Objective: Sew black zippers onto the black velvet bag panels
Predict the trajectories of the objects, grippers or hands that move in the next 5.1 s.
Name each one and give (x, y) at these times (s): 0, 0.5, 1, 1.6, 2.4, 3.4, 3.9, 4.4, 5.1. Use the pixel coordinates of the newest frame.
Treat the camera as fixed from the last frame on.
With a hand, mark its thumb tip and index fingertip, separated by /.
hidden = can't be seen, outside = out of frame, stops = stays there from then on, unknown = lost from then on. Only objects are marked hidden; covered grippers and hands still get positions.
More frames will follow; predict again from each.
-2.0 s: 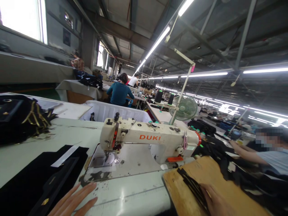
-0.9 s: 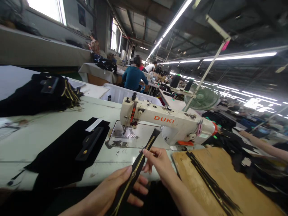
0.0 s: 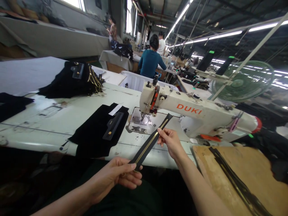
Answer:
black zipper with gold teeth: (150, 143) (146, 144) (147, 138) (144, 123) (141, 138) (141, 138) (141, 139) (141, 137) (142, 136)
black velvet bag panel with white label: (99, 130) (101, 131) (103, 133) (126, 131) (122, 134) (121, 136) (119, 136) (124, 132) (126, 129)
left hand: (139, 162)/(142, 170) (124, 112)/(127, 109) (129, 114)/(127, 116) (137, 141)/(143, 129) (137, 136)/(143, 123) (138, 140)/(143, 126) (136, 147)/(144, 126) (133, 150)/(144, 126) (135, 150)/(144, 127)
right hand: (157, 127)/(159, 136) (148, 132)/(149, 130) (148, 133)/(143, 127) (144, 129)/(141, 125) (145, 126)/(143, 119) (143, 129)/(141, 123) (143, 129)/(142, 123) (142, 131)/(141, 124) (144, 128)/(141, 121)

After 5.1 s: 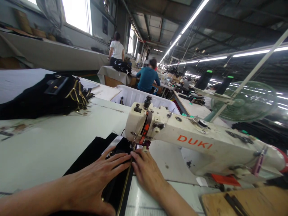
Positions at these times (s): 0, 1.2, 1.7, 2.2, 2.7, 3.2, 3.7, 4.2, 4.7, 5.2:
black zipper with gold teeth: (128, 181) (129, 176) (128, 179) (127, 182) (129, 172) (132, 156) (135, 149) (134, 147) hidden hidden
black velvet bag panel with white label: (99, 179) (100, 174) (100, 176) (89, 185) (85, 182) (98, 162) (105, 145) (109, 139) stops
left hand: outside/(132, 165) (112, 211)/(133, 160) (114, 206)/(134, 158) outside/(121, 206) outside (98, 196)/(126, 183) (111, 169)/(130, 164) (120, 160)/(133, 157) stops
right hand: (134, 164)/(130, 153) (136, 160)/(131, 151) (138, 162)/(129, 154) outside/(116, 204) (122, 214)/(114, 211) (126, 183)/(121, 183) (131, 164)/(127, 162) (137, 158)/(139, 153) (140, 152)/(139, 151) (146, 145)/(143, 143)

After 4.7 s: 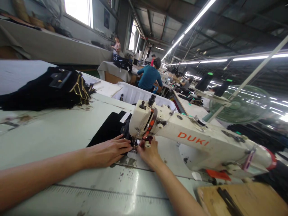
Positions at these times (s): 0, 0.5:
right hand: (140, 147)/(139, 147) (146, 141)/(144, 139)

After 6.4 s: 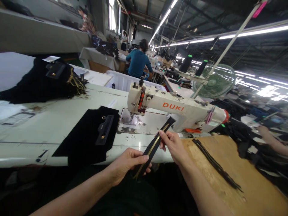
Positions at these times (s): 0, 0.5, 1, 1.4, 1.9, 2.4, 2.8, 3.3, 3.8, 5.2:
black zipper with gold teeth: (154, 146) (136, 143) (136, 148) (134, 140) (133, 123) (131, 133) (129, 140) (129, 140) (129, 141) (130, 138)
black velvet bag panel with gold ring: (90, 136) (90, 136) (90, 136) (88, 139) (112, 138) (112, 134) (105, 143) (105, 142) (104, 142) (110, 136)
left hand: (150, 157)/(150, 165) (131, 152)/(135, 164) (122, 169)/(121, 172) (117, 115)/(117, 112) (126, 130)/(129, 120) (125, 139)/(133, 125) (126, 140)/(132, 125) (126, 141)/(132, 125) (126, 144)/(132, 125) (123, 144)/(132, 123)
right hand: (161, 129)/(160, 139) (141, 122)/(143, 129) (135, 131)/(134, 130) (136, 132)/(132, 126) (133, 131)/(129, 126) (133, 130)/(129, 126) (134, 129)/(130, 125) (133, 130)/(130, 125) stops

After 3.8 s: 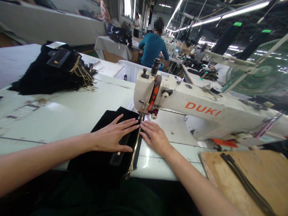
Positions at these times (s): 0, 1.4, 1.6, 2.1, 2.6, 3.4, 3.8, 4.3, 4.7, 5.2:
black zipper with gold teeth: (136, 146) (138, 142) (138, 139) (140, 138) (139, 140) (139, 139) (140, 130) (141, 122) (143, 117) (142, 118)
black velvet bag panel with gold ring: (106, 146) (113, 138) (114, 135) (115, 134) (109, 141) (106, 142) (110, 133) (114, 118) (119, 109) (120, 108)
left hand: (131, 150)/(140, 127) (129, 149)/(140, 125) (130, 148)/(141, 124) (133, 144)/(142, 122) (123, 174)/(136, 151) (118, 168)/(136, 163) (119, 163)/(131, 150) (125, 145)/(138, 135) (130, 132)/(140, 125) (131, 130)/(141, 123)
right hand: (141, 133)/(139, 125) (141, 133)/(138, 124) (142, 131)/(139, 122) (144, 130)/(140, 121) (127, 172)/(133, 153) (135, 160)/(132, 162) (138, 150)/(136, 153) (141, 136)/(138, 135) (142, 126)/(139, 124) (145, 124)/(146, 124)

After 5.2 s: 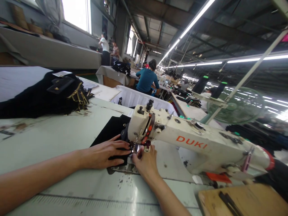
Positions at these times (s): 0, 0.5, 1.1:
left hand: (120, 163)/(133, 154) (121, 161)/(134, 154) (123, 158)/(133, 154)

